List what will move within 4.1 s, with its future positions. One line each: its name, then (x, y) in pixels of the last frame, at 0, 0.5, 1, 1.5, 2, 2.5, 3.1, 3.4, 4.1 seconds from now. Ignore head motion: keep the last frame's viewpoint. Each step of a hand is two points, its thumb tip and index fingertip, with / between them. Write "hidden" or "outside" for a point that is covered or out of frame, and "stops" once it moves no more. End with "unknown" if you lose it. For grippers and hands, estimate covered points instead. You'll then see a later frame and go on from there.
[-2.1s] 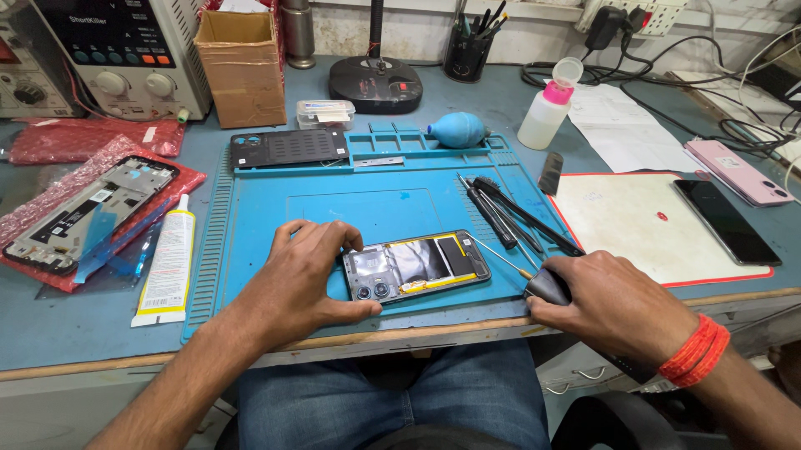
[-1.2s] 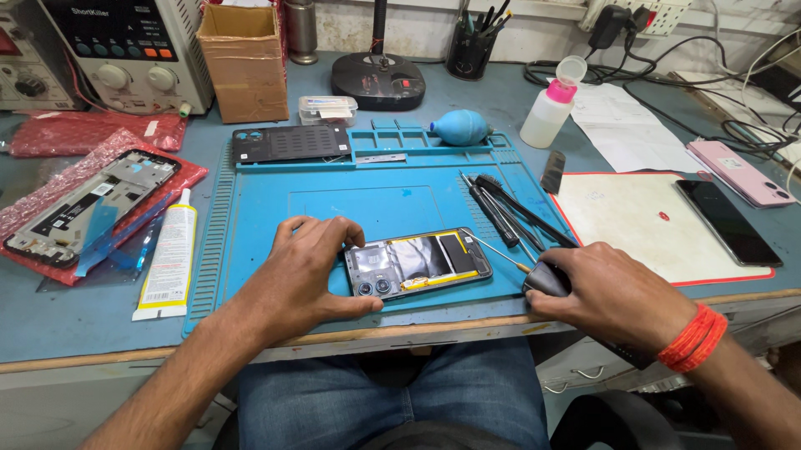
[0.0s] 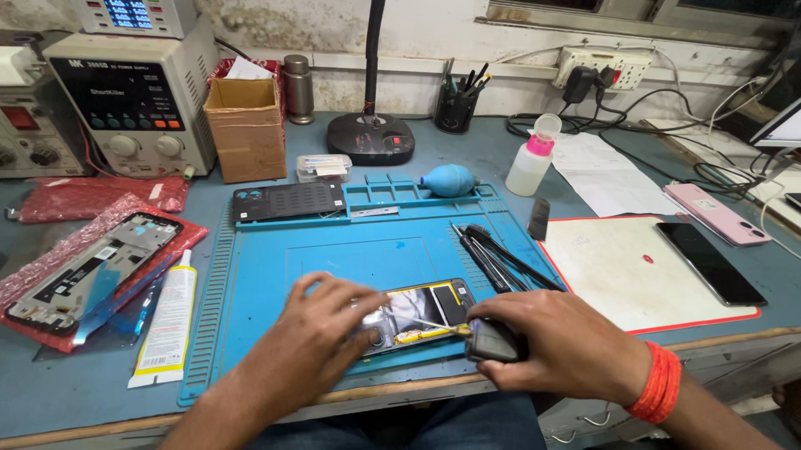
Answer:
dark electric rotary tool with long metal rod: (494, 340) (482, 338) (511, 332) (486, 324) (524, 312) (525, 337) (510, 360) (516, 347) (506, 303)
left hand: (376, 342)/(384, 299) (355, 333)/(352, 332) (318, 287)/(318, 286) (357, 310)/(349, 308) (304, 284)/(304, 266) (352, 339)/(348, 258) (375, 353)/(358, 282) (374, 353)/(366, 280) (375, 352)/(368, 280)
right hand: (489, 371)/(469, 315) (480, 368)/(455, 315) (504, 358)/(481, 304) (480, 356)/(459, 297) (510, 340)/(502, 287) (512, 365)/(496, 312) (501, 387)/(486, 341) (504, 375)/(486, 320) (506, 337)/(480, 283)

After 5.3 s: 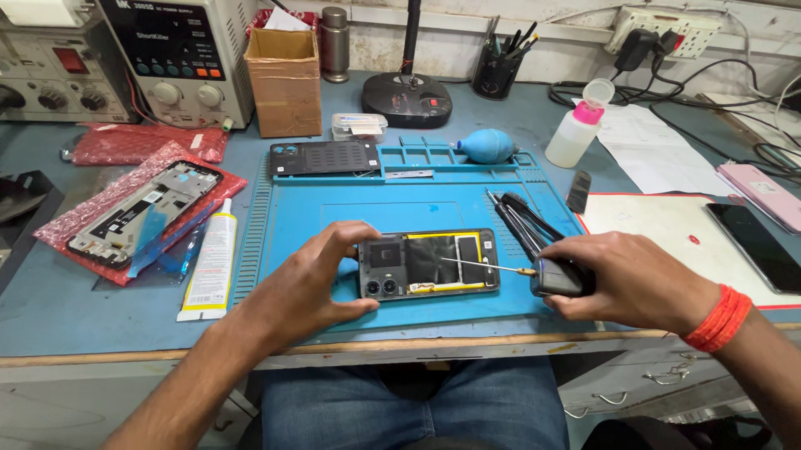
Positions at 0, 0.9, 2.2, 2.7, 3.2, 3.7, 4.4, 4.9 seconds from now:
dark electric rotary tool with long metal rod: (559, 278) (607, 301) (626, 290) (622, 287) (615, 288) (616, 287) (611, 291) (607, 294)
left hand: (374, 309)/(370, 232) (369, 312)/(378, 208) (366, 310)/(382, 221) (368, 310)/(382, 221) (359, 309)/(374, 224) stops
right hand: (552, 305)/(540, 253) (601, 327)/(578, 277) (631, 322)/(607, 265) (627, 323)/(599, 264) (624, 318)/(602, 269) (621, 317)/(597, 263) (615, 321)/(590, 268) (612, 329)/(586, 275)

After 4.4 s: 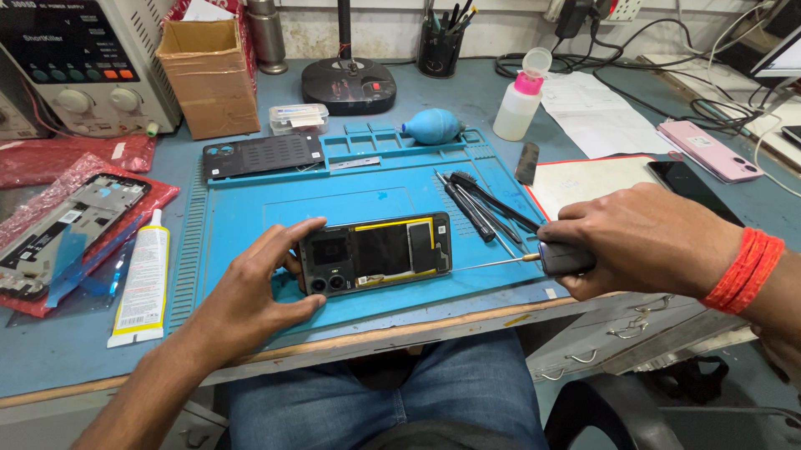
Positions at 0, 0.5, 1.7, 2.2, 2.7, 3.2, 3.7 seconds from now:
dark electric rotary tool with long metal rod: (566, 256) (562, 260) (556, 262) (525, 266) (489, 281) (474, 280) (548, 195)
left hand: (320, 307)/(324, 218) (322, 305)/(325, 218) (332, 312)/(326, 236) (339, 303)/(333, 243) (356, 299)/(357, 291) (333, 274)/(324, 276) (250, 270)/(225, 272)
right hand: (571, 284)/(546, 235) (569, 292)/(543, 243) (552, 295)/(534, 240) (519, 298)/(497, 248) (480, 314)/(460, 259) (468, 309)/(446, 254) (525, 206)/(548, 189)

